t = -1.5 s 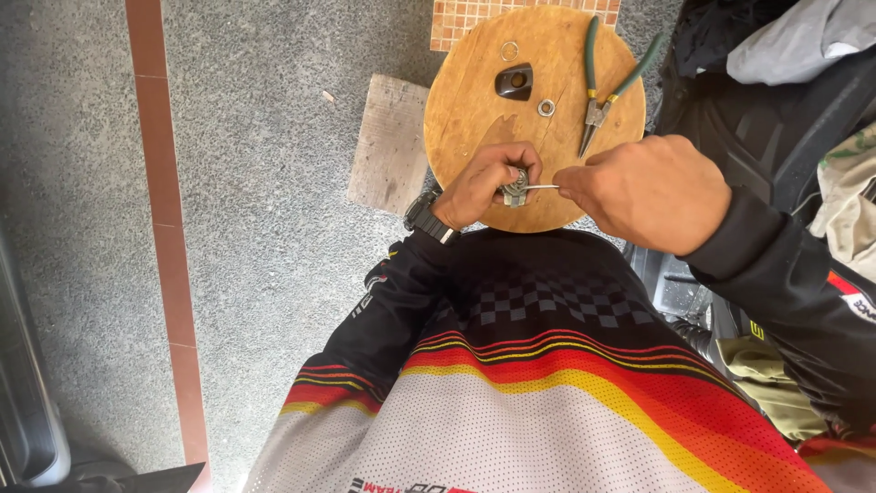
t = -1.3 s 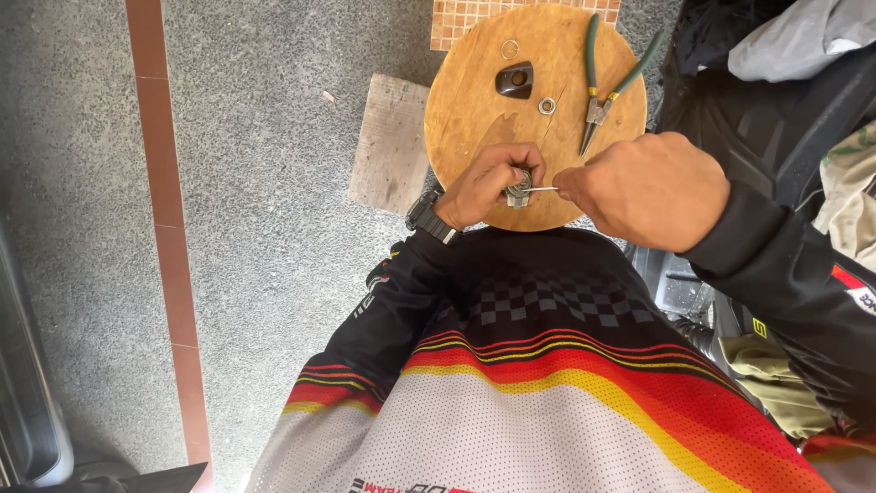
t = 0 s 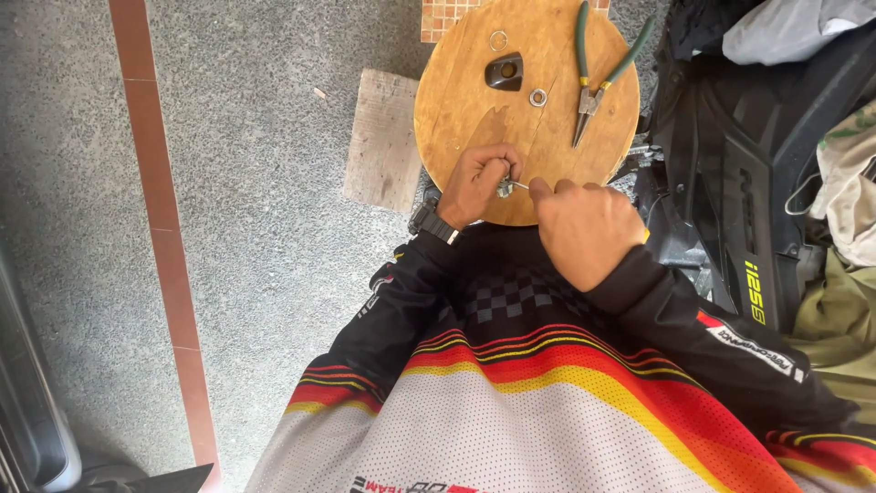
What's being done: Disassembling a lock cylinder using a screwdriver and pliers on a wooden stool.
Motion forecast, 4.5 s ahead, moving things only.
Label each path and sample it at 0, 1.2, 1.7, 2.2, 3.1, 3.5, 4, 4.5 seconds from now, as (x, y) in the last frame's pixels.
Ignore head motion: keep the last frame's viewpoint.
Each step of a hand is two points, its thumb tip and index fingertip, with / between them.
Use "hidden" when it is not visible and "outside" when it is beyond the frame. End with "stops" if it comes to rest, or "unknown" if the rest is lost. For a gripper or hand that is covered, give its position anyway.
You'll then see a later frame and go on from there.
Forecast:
metal lock cylinder: (505, 185) (498, 185) (499, 194) (502, 199) (510, 206) (511, 206) (504, 196) (506, 196)
yellow and black screwdriver: (523, 186) (532, 173) (529, 179) (530, 183) (539, 190) (542, 190) (537, 188) (538, 178)
left hand: (508, 164)/(520, 182) (507, 162)/(523, 166) (511, 179)/(524, 180) (517, 183)/(527, 180) (529, 188)/(538, 184) (529, 186)/(539, 184) (523, 178)/(531, 175) (522, 176)/(531, 173)
right hand: (544, 198)/(560, 216) (550, 175)/(561, 180) (549, 183)/(566, 184) (547, 182)/(559, 182) (555, 192)/(560, 191) (557, 188)/(563, 188) (549, 189)/(560, 192) (554, 179)/(570, 178)

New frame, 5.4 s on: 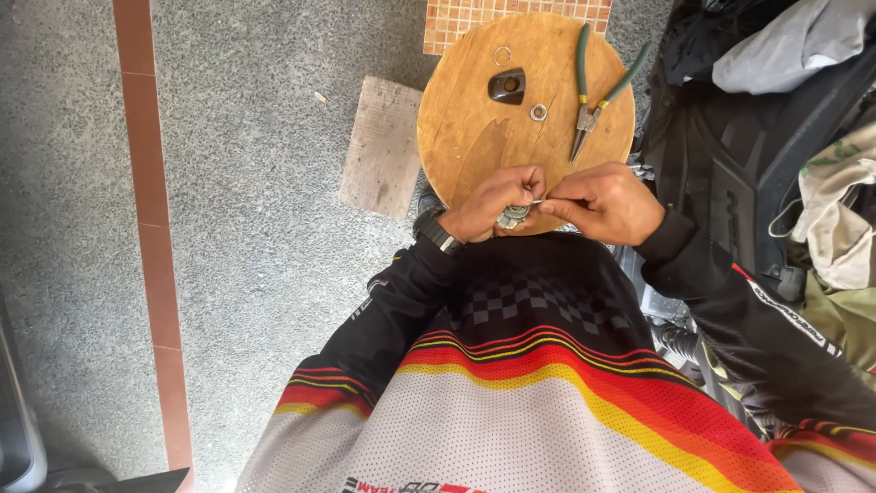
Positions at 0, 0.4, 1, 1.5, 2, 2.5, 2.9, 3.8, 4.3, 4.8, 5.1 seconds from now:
metal lock cylinder: (513, 215) (508, 217) (512, 221) (505, 147) (500, 142) (520, 208) (512, 213) (502, 214) (505, 215) (509, 213) (512, 218)
left hand: (530, 196)/(534, 196) (526, 196)/(531, 198) (539, 201)/(543, 200) (559, 237)/(578, 208) (571, 229)/(585, 201) (542, 186)/(547, 190) (532, 193)/(538, 198) (519, 194)/(542, 201) (527, 198)/(539, 205) (530, 193)/(545, 201) (532, 197)/(547, 202)
right hand: (545, 206)/(551, 212) (543, 207)/(559, 213) (549, 207)/(563, 211) (558, 215)/(572, 198) (561, 212)/(570, 197) (559, 200)/(579, 215) (549, 202)/(575, 223) (547, 206)/(585, 227) (554, 219)/(593, 225) (550, 209)/(578, 209) (552, 214)/(586, 216)

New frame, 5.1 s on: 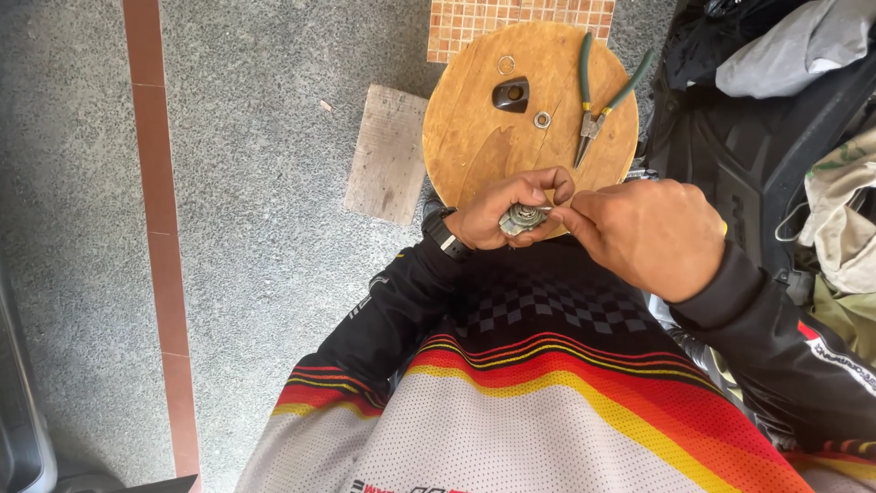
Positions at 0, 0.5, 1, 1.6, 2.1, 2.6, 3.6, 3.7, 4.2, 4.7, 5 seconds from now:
metal lock cylinder: (523, 218) (521, 217) (529, 235) (533, 237) (534, 249) (528, 230) (538, 232) (539, 231) (537, 228) (530, 228) (526, 238)
yellow and black screwdriver: (545, 208) (542, 206) (557, 232) (549, 239) (553, 249) (567, 222) (560, 233) (561, 232) (559, 230) (549, 223) (550, 232)
left hand: (543, 198)/(557, 202) (543, 194)/(553, 197) (542, 257)/(551, 228) (552, 246)/(549, 228) (555, 253)/(549, 242) (534, 206)/(546, 221) (546, 205)/(551, 226) (546, 205)/(551, 225) (542, 201)/(550, 219) (537, 194)/(550, 215) (541, 201)/(548, 223)
right hand: (562, 214)/(596, 216) (558, 206)/(588, 223) (565, 226)/(582, 232) (558, 233)/(568, 246) (561, 242)/(569, 246) (587, 229)/(593, 231) (576, 243)/(605, 247) (577, 242)/(605, 248) (574, 241)/(599, 244) (560, 231)/(577, 247) (566, 230)/(576, 243)

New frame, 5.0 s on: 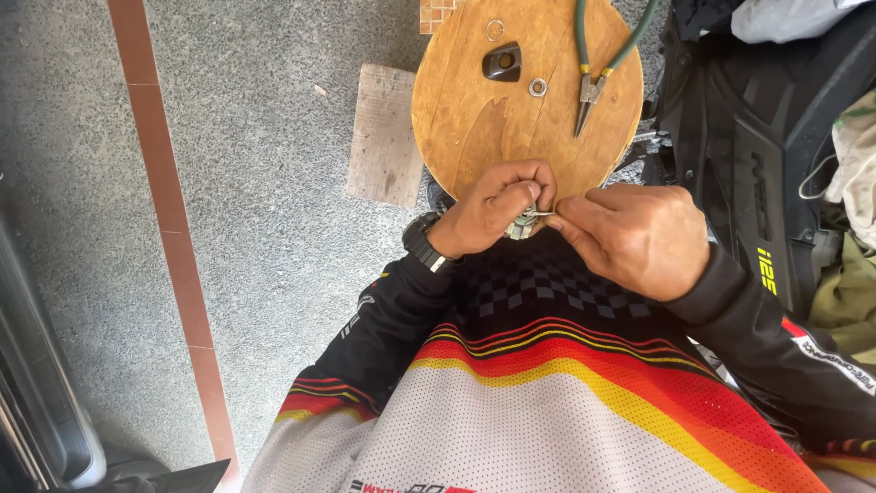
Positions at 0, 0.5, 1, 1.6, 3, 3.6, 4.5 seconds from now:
metal lock cylinder: (521, 222) (517, 220) (518, 225) (519, 228) (521, 254) (512, 251) (516, 242)
yellow and black screwdriver: (546, 214) (534, 210) (533, 214) (533, 219) (554, 247) stops
left hand: (535, 182)/(543, 204) (533, 179)/(542, 199) (533, 186)/(541, 203) (532, 190)/(537, 207) (542, 269)/(554, 224) (532, 273)/(533, 221) (530, 261)/(530, 216)
right hand: (562, 211)/(574, 223) (546, 216)/(571, 232) (544, 211)/(576, 232) (540, 214)/(574, 233) (575, 257)/(564, 238) (579, 262)/(567, 235) (583, 266)/(565, 233)

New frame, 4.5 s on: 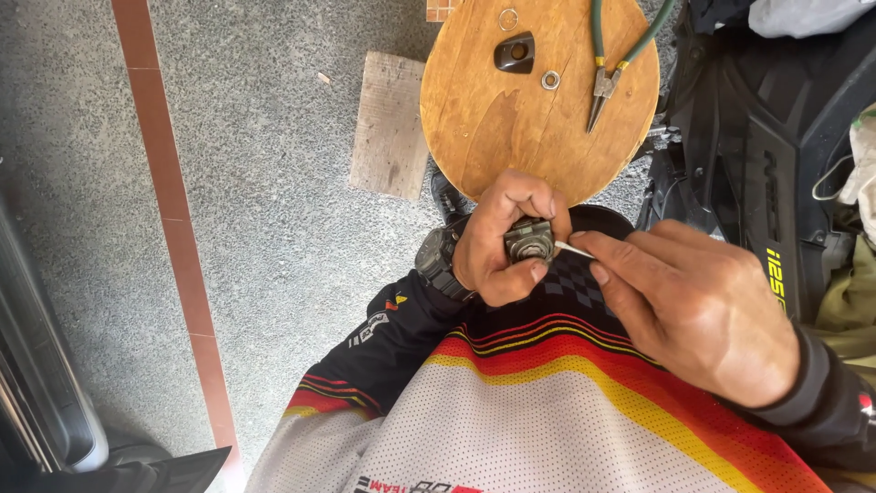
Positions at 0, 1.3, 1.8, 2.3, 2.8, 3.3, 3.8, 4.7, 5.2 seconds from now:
metal lock cylinder: (530, 241) (527, 223) (525, 229) (525, 228) (504, 213) (535, 168) (529, 209) (547, 236) (552, 247)
yellow and black screwdriver: (575, 251) (586, 251) (580, 225) (585, 228) (583, 294) (672, 243) (701, 132) (709, 189) (752, 185)
left hand: (544, 261)/(545, 215) (545, 229)/(538, 207) (540, 240)/(529, 209) (543, 241)/(531, 208) (512, 219)/(514, 171) (540, 164)/(539, 151) (533, 205)/(552, 206) (549, 229)/(571, 232) (557, 242)/(561, 242)
right hand: (597, 267)/(580, 233) (595, 261)/(560, 229) (597, 248)/(583, 215) (588, 243)/(570, 222) (598, 298)/(581, 247) (653, 287)/(630, 236) (853, 163)/(664, 129) (836, 219)/(669, 213) (844, 179)/(702, 228)

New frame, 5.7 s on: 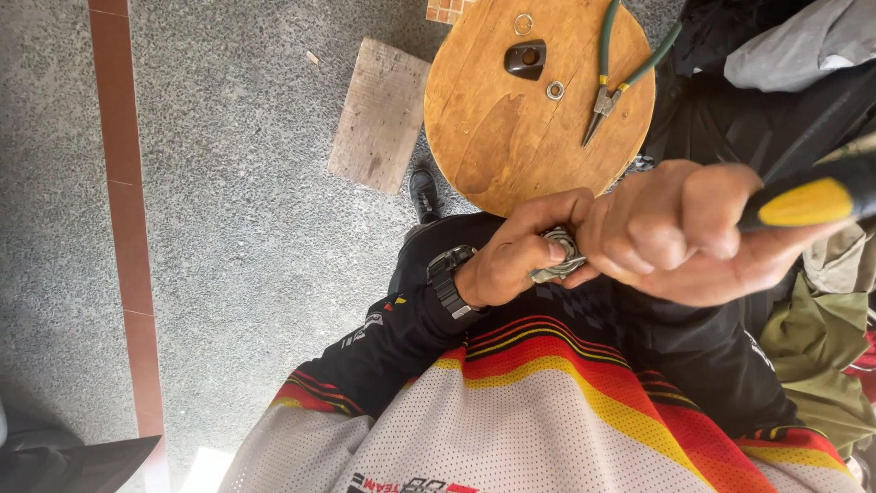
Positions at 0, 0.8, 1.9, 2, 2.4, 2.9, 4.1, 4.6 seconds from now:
metal lock cylinder: (558, 255) (558, 254) (559, 246) (559, 233) (529, 148) (563, 189) (549, 175) (555, 181)
yellow and black screwdriver: (773, 208) (714, 195) (781, 159) (780, 133) (636, 165) (607, 199) (637, 180) (653, 176)
left hand: (567, 255)/(574, 255) (563, 247)/(569, 232) (562, 226)/(594, 213) (554, 212)/(590, 203) (520, 134)/(539, 109) (583, 228)/(557, 159) (537, 173)/(541, 144) (535, 178)/(544, 149)
right hand: (842, 200)/(712, 245) (827, 236)/(665, 227) outside/(734, 194) (868, 150)/(720, 172) (609, 185)/(611, 187) (565, 217)/(580, 196) (580, 198)/(587, 206) (592, 202)/(599, 203)

